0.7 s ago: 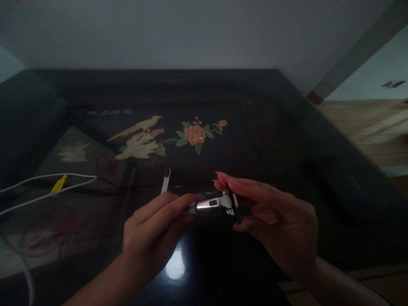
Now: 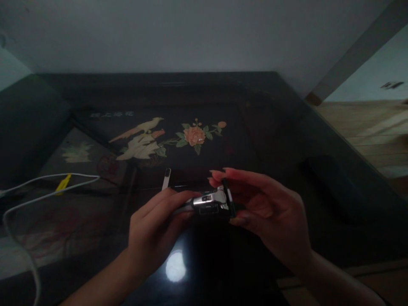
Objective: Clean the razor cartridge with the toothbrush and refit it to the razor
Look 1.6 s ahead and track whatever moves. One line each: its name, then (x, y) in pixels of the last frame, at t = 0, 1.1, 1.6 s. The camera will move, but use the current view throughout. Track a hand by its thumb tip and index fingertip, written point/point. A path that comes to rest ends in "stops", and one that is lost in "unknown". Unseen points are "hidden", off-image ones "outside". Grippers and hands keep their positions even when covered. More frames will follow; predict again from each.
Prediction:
silver and black razor with cartridge: (205, 201) (242, 188) (269, 196)
left hand: (187, 206)/(198, 198) (196, 194)/(201, 191) (206, 197)/(207, 194)
right hand: (228, 223)/(233, 170) (239, 186)/(238, 180) (266, 187)/(266, 191)

